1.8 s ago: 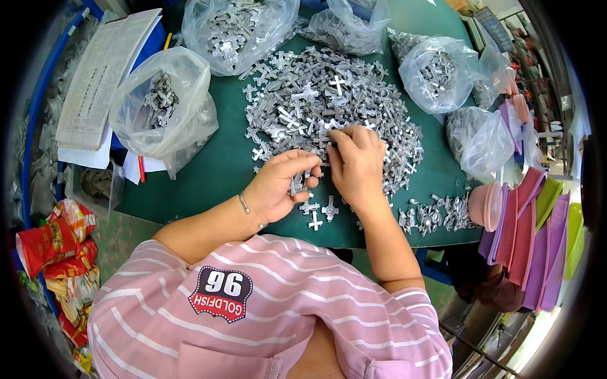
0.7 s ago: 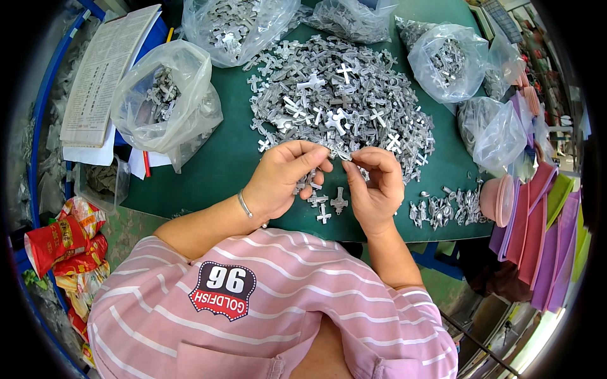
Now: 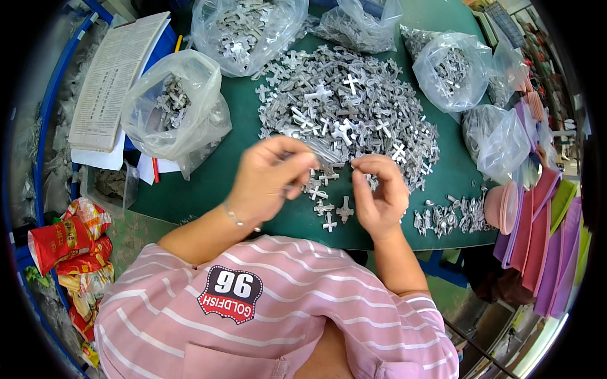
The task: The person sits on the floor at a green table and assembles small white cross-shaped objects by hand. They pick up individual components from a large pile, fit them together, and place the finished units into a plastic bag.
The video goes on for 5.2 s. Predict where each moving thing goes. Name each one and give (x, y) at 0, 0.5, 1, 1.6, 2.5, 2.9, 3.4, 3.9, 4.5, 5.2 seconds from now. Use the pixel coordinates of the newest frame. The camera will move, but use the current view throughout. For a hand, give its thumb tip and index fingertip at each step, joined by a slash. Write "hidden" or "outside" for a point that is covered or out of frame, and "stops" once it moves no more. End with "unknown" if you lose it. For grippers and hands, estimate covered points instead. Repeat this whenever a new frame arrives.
handful of small silver crosses: hidden hidden (306, 195) (305, 197) (233, 155) (297, 173) (299, 189) (270, 193) (288, 204) (296, 197)
small silver cross: hidden hidden hidden hidden hidden (329, 157) (327, 171) hidden hidden hidden
left hand: (307, 156)/(308, 155) (203, 113)/(201, 108) (330, 169)/(334, 172) (328, 171)/(330, 175) (235, 118)/(246, 119) (315, 159)/(318, 156) (312, 156)/(319, 167) (281, 168)/(284, 171) (305, 183)/(305, 185) (317, 188)/(317, 187)
right hand: (356, 171)/(364, 167) (355, 113)/(359, 107) (354, 166)/(356, 158) (353, 170)/(360, 159) (338, 114)/(341, 106) (342, 153)/(338, 150) (342, 166)/(335, 163) (321, 204)/(328, 196) (338, 200)/(336, 193) (342, 183)/(338, 182)

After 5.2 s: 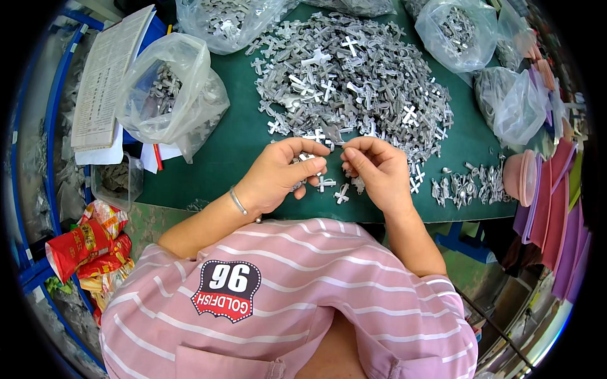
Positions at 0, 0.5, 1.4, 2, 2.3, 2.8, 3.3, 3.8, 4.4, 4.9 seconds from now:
handful of small silver crosses: (302, 170) (295, 173) (298, 175) (311, 177) (311, 177) (295, 167) (309, 174) (284, 160) (298, 170) (123, 119)
small silver cross: (358, 181) (358, 181) (358, 181) (343, 163) (340, 164) hidden hidden hidden hidden hidden
small silver cross: (341, 194) (341, 194) (341, 194) (341, 194) (341, 194) (342, 180) (343, 163) hidden hidden hidden
small silver cross: hidden hidden hidden hidden hidden hidden hidden (317, 155) (329, 159) hidden
left hand: (323, 157)/(323, 157) (311, 151)/(312, 152) (308, 149)/(316, 157) (329, 166)/(330, 166) (326, 161)/(330, 166) (301, 137)/(313, 146) (326, 163)/(329, 163) (278, 130)/(292, 136) (317, 167)/(316, 164) (145, 105)/(143, 100)
right hand: (350, 151)/(345, 151) (334, 173)/(334, 163) (367, 161)/(366, 152) (354, 159)/(347, 152) (358, 159)/(347, 154) (345, 192)/(340, 182) (352, 165)/(346, 151) (333, 159)/(333, 147) (332, 168)/(344, 139) (360, 151)/(364, 141)

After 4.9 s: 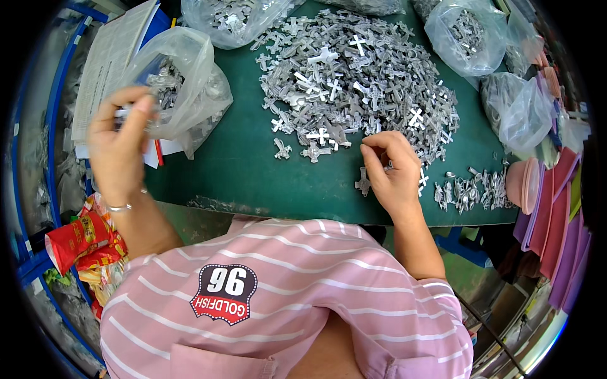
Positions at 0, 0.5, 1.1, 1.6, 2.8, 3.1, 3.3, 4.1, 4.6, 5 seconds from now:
handful of small silver crosses: (124, 115) (291, 149) (311, 171) (302, 182) hidden hidden hidden hidden hidden hidden
small silver cross: (314, 152) (314, 152) (345, 160) hidden hidden hidden hidden hidden hidden hidden
small silver cross: hidden hidden hidden hidden (393, 146) (368, 173) (368, 180) hidden hidden hidden
small silver cross: (363, 183) (363, 183) (363, 183) hidden hidden hidden hidden (393, 199) (394, 208) (371, 203)
left hand: (146, 101)/(144, 95) (316, 158)/(313, 153) (331, 163)/(332, 162) (308, 149)/(323, 167) (363, 81)/(381, 92) (355, 152)/(370, 169) (359, 159)/(364, 163) (267, 95)/(273, 80) (372, 174)/(388, 202) (364, 170)/(384, 188)
right hand: (364, 152)/(369, 142) (350, 153)/(356, 150) (358, 151)/(352, 146) (341, 156)/(342, 149) (406, 147)/(397, 143) (380, 172)/(374, 169) (382, 177)/(375, 173) (394, 202)/(402, 196) (393, 218)/(410, 204) (403, 194)/(411, 188)

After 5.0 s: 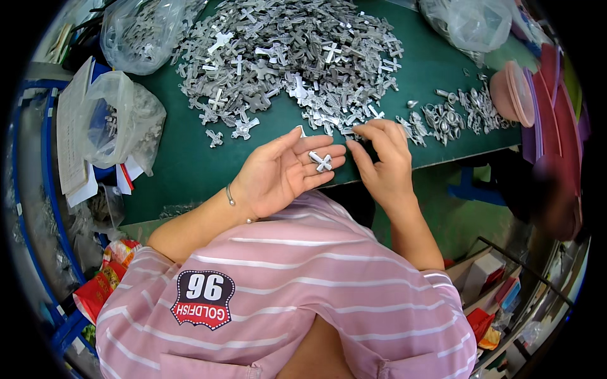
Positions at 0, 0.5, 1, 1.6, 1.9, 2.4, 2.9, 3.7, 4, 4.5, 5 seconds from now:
small silver cross: (322, 162) (309, 176) (297, 190) hidden hidden hidden hidden hidden hidden hidden hidden
small silver cross: hidden hidden hidden hidden hidden hidden (301, 137) (290, 127) (289, 127) hidden hidden
handful of small silver crosses: hidden hidden hidden hidden hidden (280, 157) (283, 152) (271, 139) (270, 138) (277, 149) (282, 148)
left hand: (297, 129)/(332, 142) (347, 144)/(360, 150) (295, 157)/(321, 164) (310, 155)/(320, 154) (296, 151)/(309, 152) (289, 130)/(299, 131) (290, 131)/(300, 134) (279, 128)/(288, 116) (280, 127)/(287, 117) (278, 128)/(288, 125) (277, 123)/(293, 125)
right hand: (358, 141)/(362, 131) (369, 144)/(367, 141) (326, 191)/(326, 184) (331, 154)/(337, 136) (325, 161)/(331, 144) (322, 116)/(332, 102) (315, 141)/(313, 138) (326, 112)/(324, 101) (315, 114)/(314, 101) (320, 122)/(317, 111) (298, 154)/(295, 144)

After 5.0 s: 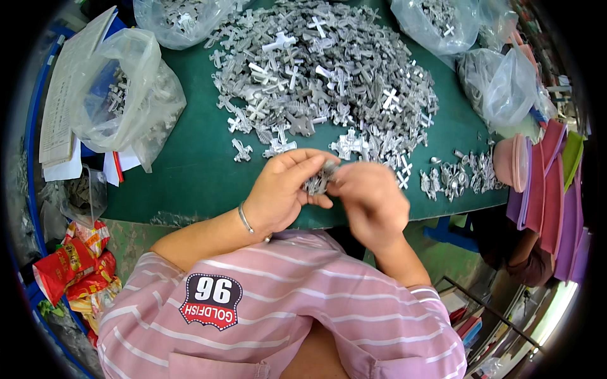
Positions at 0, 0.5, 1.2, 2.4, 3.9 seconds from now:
handful of small silver crosses: (318, 182) (316, 181) (313, 176) (298, 145) (306, 161)
left hand: (319, 155)/(333, 161) (320, 158)/(325, 161) (314, 153)/(325, 155) (315, 129)/(318, 130) (311, 131)/(323, 141)
right hand: (340, 195)/(345, 187) (350, 129)/(355, 116) (349, 167)/(353, 146) (353, 124)/(352, 112) (347, 163)/(347, 154)

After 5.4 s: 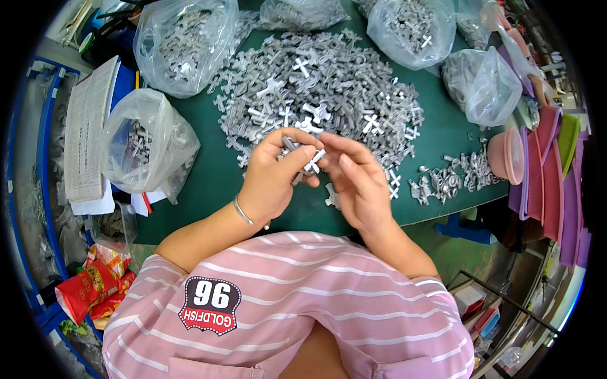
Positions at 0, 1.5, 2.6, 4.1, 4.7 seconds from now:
small silver cross: hidden (359, 188) (305, 190) stops
small silver cross: hidden hidden (351, 184) (319, 182) (320, 183)
left hand: (311, 150)/(316, 147) (334, 186)/(338, 183) (313, 168)/(327, 180) (307, 161)/(334, 159) (302, 155)/(333, 160)
right hand: (344, 159)/(333, 146) (373, 189)/(368, 183) (359, 194)/(361, 185) (371, 188)/(373, 182) (365, 187)/(371, 185)

